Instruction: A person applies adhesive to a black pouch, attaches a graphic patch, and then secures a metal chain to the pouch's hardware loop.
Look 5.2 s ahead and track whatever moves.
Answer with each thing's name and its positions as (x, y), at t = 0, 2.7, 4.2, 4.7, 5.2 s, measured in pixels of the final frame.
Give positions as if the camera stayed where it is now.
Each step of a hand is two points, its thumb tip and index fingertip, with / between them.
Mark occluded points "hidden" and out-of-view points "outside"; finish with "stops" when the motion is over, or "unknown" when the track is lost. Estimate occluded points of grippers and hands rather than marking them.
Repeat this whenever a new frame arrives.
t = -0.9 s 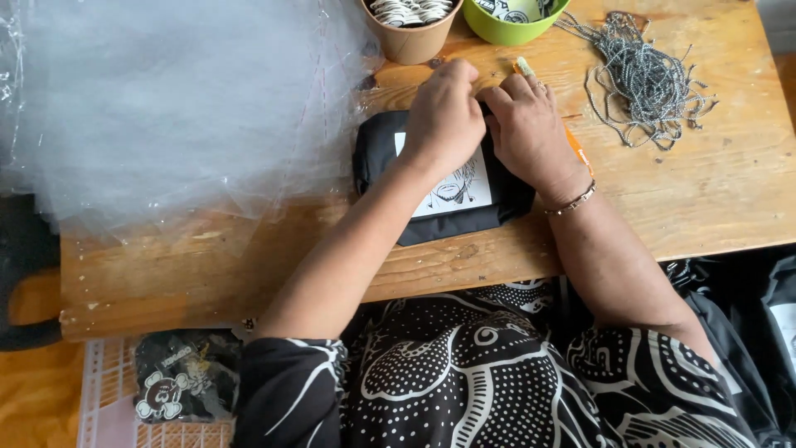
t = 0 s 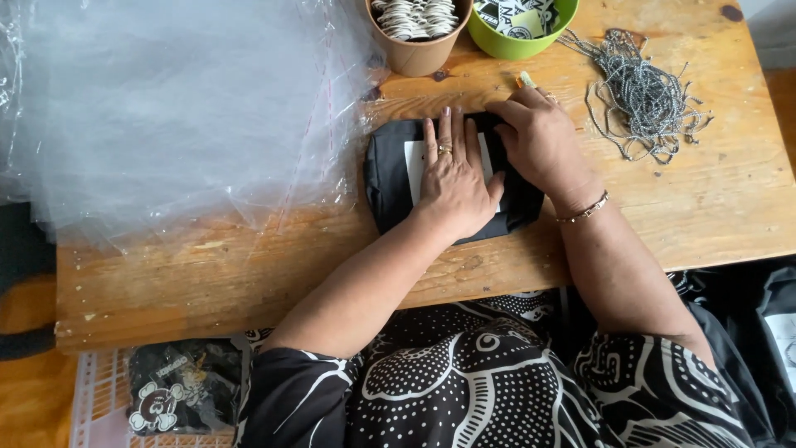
left hand: (504, 176)/(471, 125) (502, 170)/(470, 108) (487, 139)/(474, 118) (480, 130)/(473, 118) (486, 136)/(478, 127)

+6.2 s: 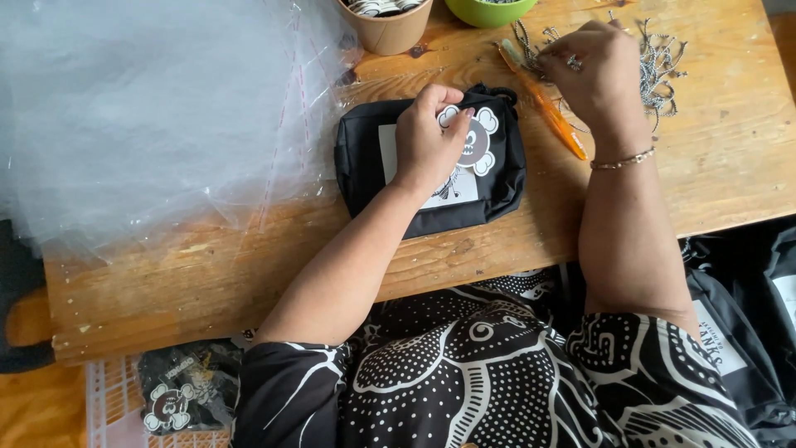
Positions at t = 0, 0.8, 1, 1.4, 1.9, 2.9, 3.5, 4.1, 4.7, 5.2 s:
skull and crossbones tag: (468, 141) (467, 135) (467, 135) (463, 125) (455, 104) (445, 92) (453, 91) (459, 97) (465, 114) (465, 117)
thin silver chain-like tag cord: hidden (603, 22) (617, 12) (551, 37) (473, 67) (458, 68) (461, 76) (457, 77) (460, 80) (464, 77)
left hand: (469, 110)/(459, 101) (464, 107)/(460, 101) (464, 105)/(463, 98) (459, 97)/(458, 92) (449, 83)/(448, 67) (437, 84)/(443, 67) (448, 91)/(457, 72) (449, 89)/(441, 50) (458, 78)/(465, 90) (461, 82)/(472, 85)
right hand: (541, 58)/(545, 53) outside outside outside/(684, 14) (465, 62)/(475, 59) (460, 78)/(465, 81) (471, 78)/(481, 91) (458, 74)/(474, 77) (461, 82)/(467, 76) (468, 83)/(472, 76)

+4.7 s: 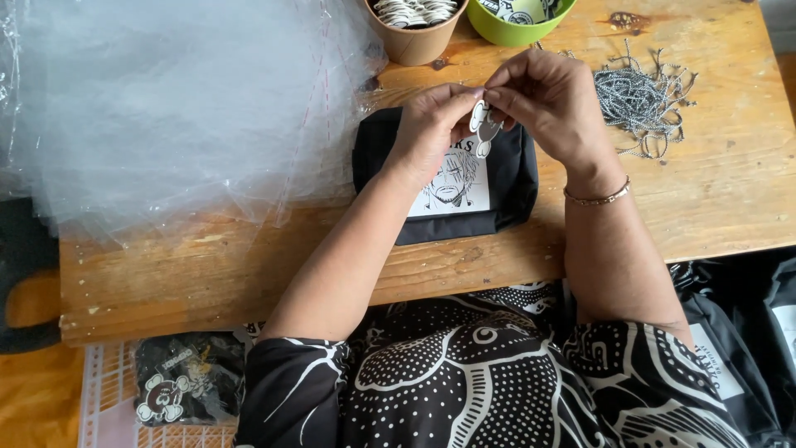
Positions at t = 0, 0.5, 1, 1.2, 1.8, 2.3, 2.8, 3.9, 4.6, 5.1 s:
skull and crossbones tag: (485, 126) (486, 128) (481, 133) (479, 148) (472, 139) (470, 151) (473, 151) (480, 161) stops
thin silver chain-like tag cord: (483, 92) (488, 89) (478, 94) (463, 104) (454, 93) (454, 96) (464, 93) (470, 111) (480, 113) (483, 106)
left hand: (481, 90)/(487, 103) (485, 94)/(495, 98) (479, 93)/(480, 106) (446, 74)/(455, 80) (465, 85)/(474, 83) (450, 100)/(447, 101) (447, 102)/(452, 111) (457, 102)/(459, 116) (469, 123)/(460, 121) (465, 107)/(459, 114)
right hand: (484, 95)/(490, 89) (491, 95)/(496, 89) (481, 99)/(482, 94) (473, 126)/(476, 120) (462, 107)/(472, 107) (461, 118)/(457, 112) (495, 104)/(490, 92) (464, 105)/(472, 116) (504, 120)/(494, 119) (489, 95)/(494, 104)

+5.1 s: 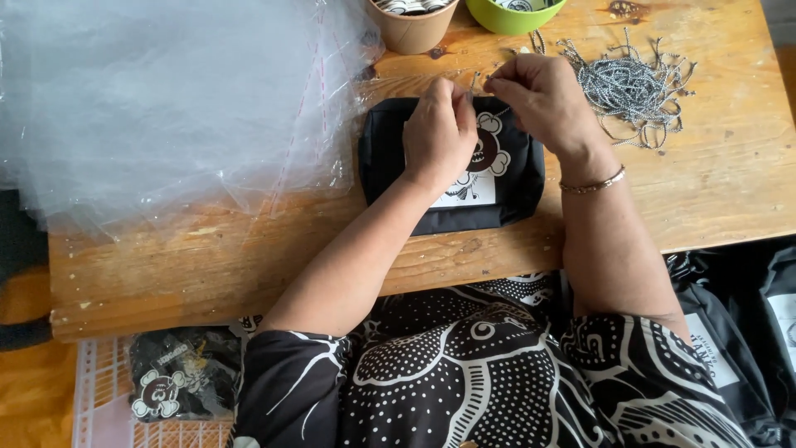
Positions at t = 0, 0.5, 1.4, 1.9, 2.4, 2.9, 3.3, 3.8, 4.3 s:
black pouch with white graphic patch: (451, 165) (451, 165) (446, 172) (440, 174) (438, 177) (434, 176) (434, 176) (432, 181) (427, 183)
skull and crossbones tag: (479, 151) (478, 153) (501, 165) (499, 161) (490, 161) (487, 159) (491, 165) (498, 176) (492, 176)
thin silver chain-like tag cord: (481, 96) (477, 90) (503, 108) (505, 98) (507, 91) (501, 99) (505, 100) (511, 110) (506, 106)
left hand: (463, 97)/(457, 104) (466, 92)/(460, 94) (480, 136)/(465, 95) (473, 114)/(484, 86) (486, 89)/(486, 95) (476, 88)/(491, 89) (489, 93)/(474, 98) (488, 100)/(479, 109) (485, 99)/(489, 109)
right hand: (488, 84)/(493, 94) (506, 86)/(492, 81) (493, 97)/(498, 111) (507, 87)/(508, 100) (510, 89)/(510, 95) (498, 93)/(506, 97) (498, 104)/(496, 102) (501, 110)/(501, 121) (494, 108)/(494, 116)

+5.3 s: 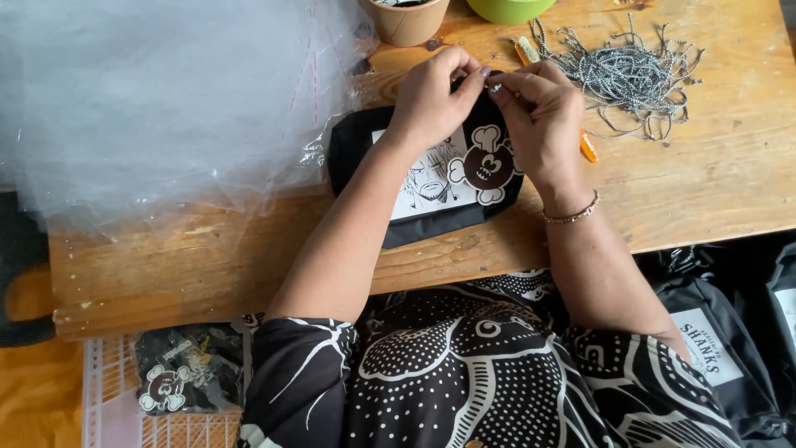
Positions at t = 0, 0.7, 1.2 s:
thin silver chain-like tag cord: (500, 96) (519, 102) (482, 129)
left hand: (487, 70)/(475, 81) (464, 73)/(464, 72) (446, 83)/(475, 92)
right hand: (494, 91)/(490, 74) (501, 102)/(506, 101) (476, 138)/(480, 137)

